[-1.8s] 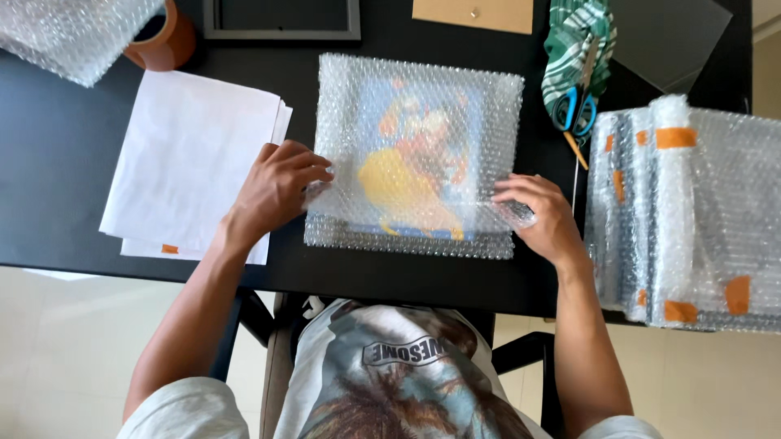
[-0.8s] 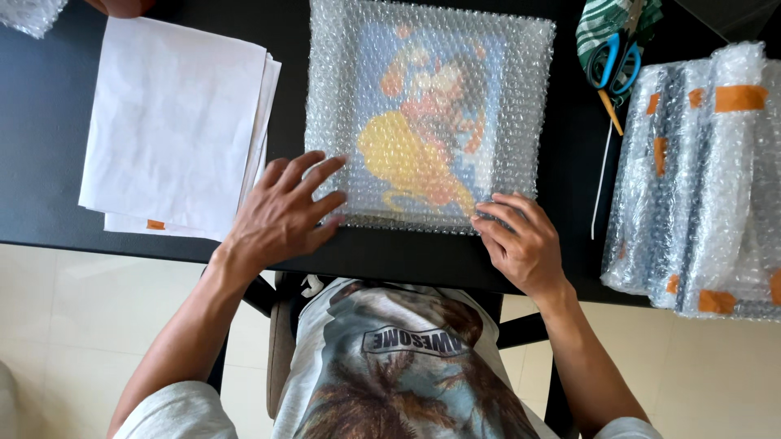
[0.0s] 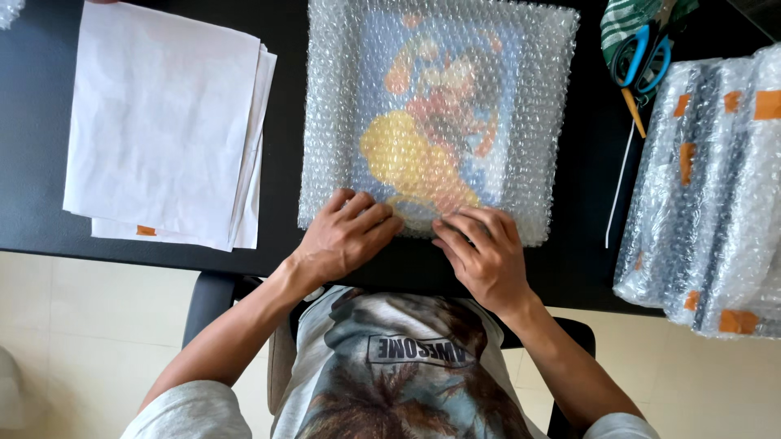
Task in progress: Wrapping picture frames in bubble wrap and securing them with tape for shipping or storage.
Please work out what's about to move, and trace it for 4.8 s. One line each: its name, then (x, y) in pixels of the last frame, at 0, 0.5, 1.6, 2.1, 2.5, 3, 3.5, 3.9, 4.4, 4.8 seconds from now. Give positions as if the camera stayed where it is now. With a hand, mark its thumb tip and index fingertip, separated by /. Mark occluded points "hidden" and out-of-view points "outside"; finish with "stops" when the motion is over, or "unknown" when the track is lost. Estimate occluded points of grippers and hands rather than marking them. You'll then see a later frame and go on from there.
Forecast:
orange packing tape roll: outside outside outside outside outside outside outside outside outside (374, 23)
bubble wrap sheet around a cartoon picture: (437, 119) (437, 111) (430, 117) (418, 125) (413, 121) (414, 140) (416, 157) stops
left hand: (400, 226)/(393, 225) (411, 233)/(413, 220) (403, 240)/(415, 237) (402, 240)/(412, 234) (400, 243)/(400, 241) (332, 174)/(332, 167) outside outside outside outside/(341, 13)
right hand: (433, 235)/(436, 225) (432, 232)/(435, 230) (415, 265)/(414, 215) (421, 239)/(417, 221) (411, 218)/(414, 214) (374, 204)/(382, 196) (307, 168)/(314, 154) (205, 132)/(222, 129) (264, 81)/(262, 33) (375, 122)/outside

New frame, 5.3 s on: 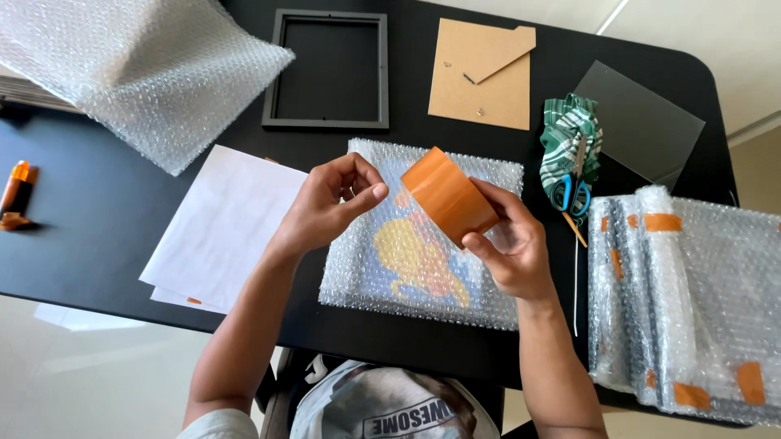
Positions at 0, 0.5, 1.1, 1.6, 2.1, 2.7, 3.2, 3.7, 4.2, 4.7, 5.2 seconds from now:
orange packing tape roll: (449, 198) (451, 202) (451, 255) (444, 229) (437, 233) (438, 234) stops
left hand: (388, 191)/(381, 188) (417, 234)/(400, 204) (421, 283)/(429, 230) (452, 271)/(432, 250) (451, 271)/(428, 255) (456, 272)/(430, 258) stops
right hand: (462, 238)/(477, 180) (451, 251)/(477, 201) (478, 272)/(466, 227) (460, 240)/(470, 221) (452, 246)/(457, 237) (456, 248)/(465, 240) (457, 247)/(465, 240) (463, 243)/(466, 238) (479, 240)/(480, 246) (467, 246)/(473, 235) (467, 250)/(472, 251)

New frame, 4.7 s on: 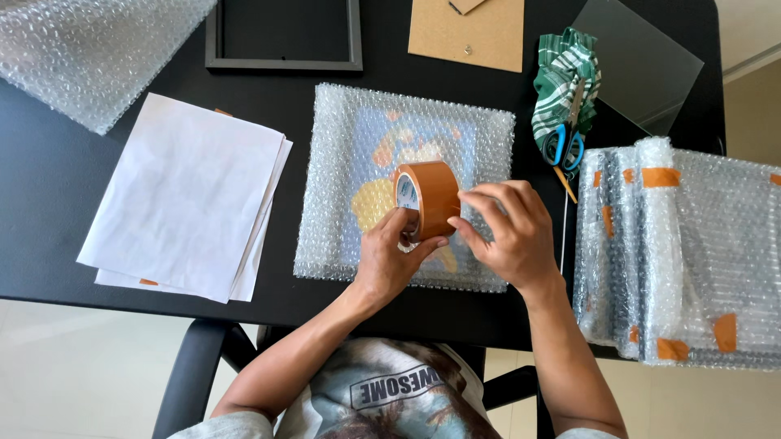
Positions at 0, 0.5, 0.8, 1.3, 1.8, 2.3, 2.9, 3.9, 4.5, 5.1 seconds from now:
orange packing tape roll: (426, 199) (429, 198) (430, 197) (427, 195) (429, 193) (431, 188) (429, 181) (433, 175) (439, 158) (469, 160)
left hand: (447, 242)/(419, 228) (448, 239)/(419, 225) (449, 240)/(420, 225) (447, 236)/(418, 220) (448, 235)/(424, 216) (443, 228)/(428, 199) (436, 228)/(420, 179) (453, 217)/(438, 169) (445, 142)/(434, 137) (450, 130)/(440, 130)
right hand: (457, 213)/(463, 200) (455, 216)/(461, 217) (454, 224)/(458, 226) (449, 229)/(451, 228) (443, 214)/(443, 210) (446, 222)/(442, 223) (441, 234)/(437, 231) (451, 221)/(462, 232) (487, 137)/(516, 88) (503, 161)/(509, 128)

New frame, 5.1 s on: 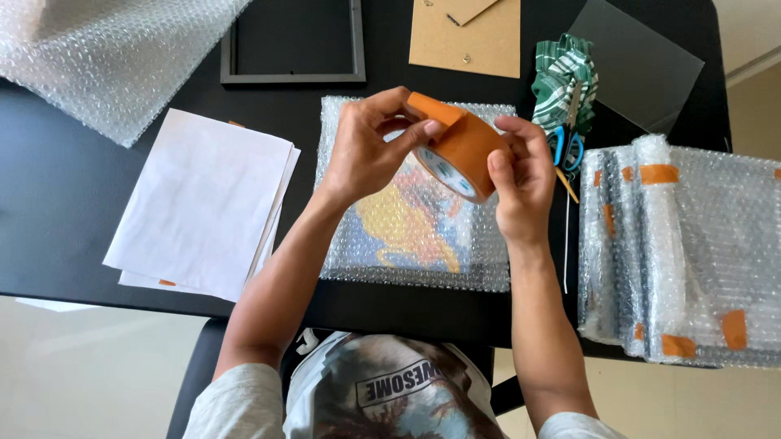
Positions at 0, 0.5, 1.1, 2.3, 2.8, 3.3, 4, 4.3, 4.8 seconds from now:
orange packing tape roll: (461, 154) (473, 172) (474, 200) (358, 159) (322, 143) (392, 135) (386, 123) (402, 137) (451, 161)
wide torn piece of orange tape: hidden (460, 132) (386, 138) (302, 196) (251, 203) (248, 166) (278, 165) (276, 167) (258, 169)
left hand: (441, 125)/(432, 126) (441, 147)/(453, 131) (390, 168)/(377, 143) (303, 201)/(303, 188) (246, 185)/(246, 191) (241, 158)/(247, 162) (283, 164)/(277, 161) (269, 173)/(278, 155) (390, 202)/(379, 191)
right hand: (494, 154)/(501, 123) (517, 160)/(528, 143) (514, 194)/(521, 166) (378, 161)/(389, 146) (366, 146)/(375, 117) (465, 139)/(461, 107) (456, 114)/(451, 94) (472, 120)/(463, 99) (513, 146)/(499, 106)

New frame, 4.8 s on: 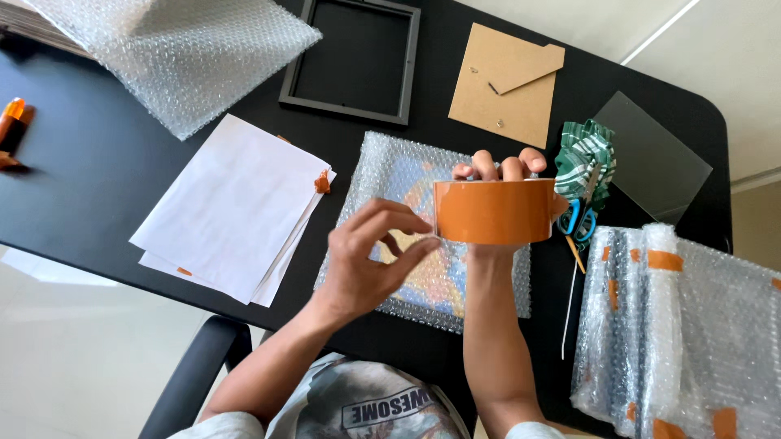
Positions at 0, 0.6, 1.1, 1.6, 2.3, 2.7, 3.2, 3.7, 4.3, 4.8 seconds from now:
orange packing tape roll: (493, 211) (501, 218) (505, 219) (511, 216) (512, 218) (501, 206) (500, 198) (489, 179) (458, 194) (500, 231)
thin scrap of orange tape: hidden hidden hidden hidden hidden hidden hidden (444, 203) (416, 171) (379, 188)
left hand: (434, 236)/(429, 225) (473, 250)/(466, 238) (462, 240)/(478, 245) (454, 227)/(463, 226) (453, 222)/(454, 223) (430, 218)/(433, 222) (442, 203)/(441, 200) (434, 206)/(432, 209) (424, 189)/(406, 171) (377, 191)/(370, 183)
right hand: (552, 209)/(545, 173) (531, 219)/(526, 173) (545, 209)/(543, 187) (571, 214)/(562, 195) (581, 221)/(573, 202) (574, 220)/(565, 192) (552, 212)/(557, 182) (508, 182)/(520, 171) (467, 174)/(469, 165) (524, 206)/(528, 219)

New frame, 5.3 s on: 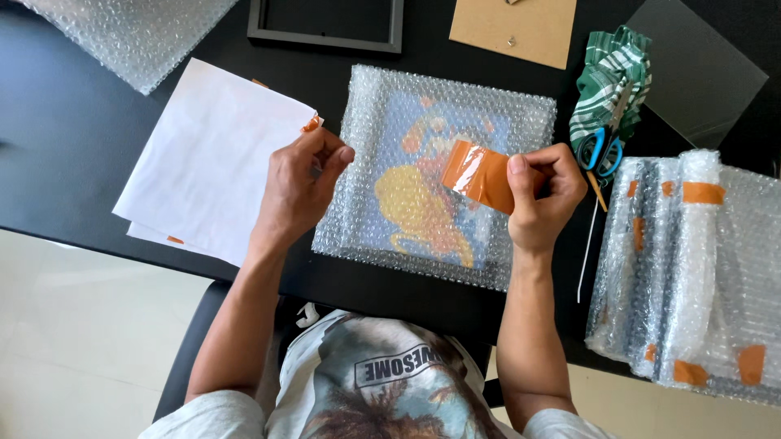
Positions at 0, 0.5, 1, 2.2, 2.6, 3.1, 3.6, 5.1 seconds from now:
orange packing tape roll: (488, 177) (476, 185) (467, 191) (426, 199) (431, 186) (444, 183) (441, 188) (461, 185)
left hand: (347, 148)/(341, 166) (314, 140)/(305, 170) (286, 150)/(288, 127) (305, 180)/(308, 180) (390, 219)/(384, 192) (421, 219)/(408, 208) (418, 207)/(415, 207) (446, 167)/(442, 170)
right hand: (515, 152)/(519, 165) (513, 162)/(514, 174) (501, 171)/(502, 183) (453, 181)/(456, 186) (453, 183)/(460, 186) (448, 192)/(459, 191) (462, 190)/(462, 189) (481, 155)/(475, 161)

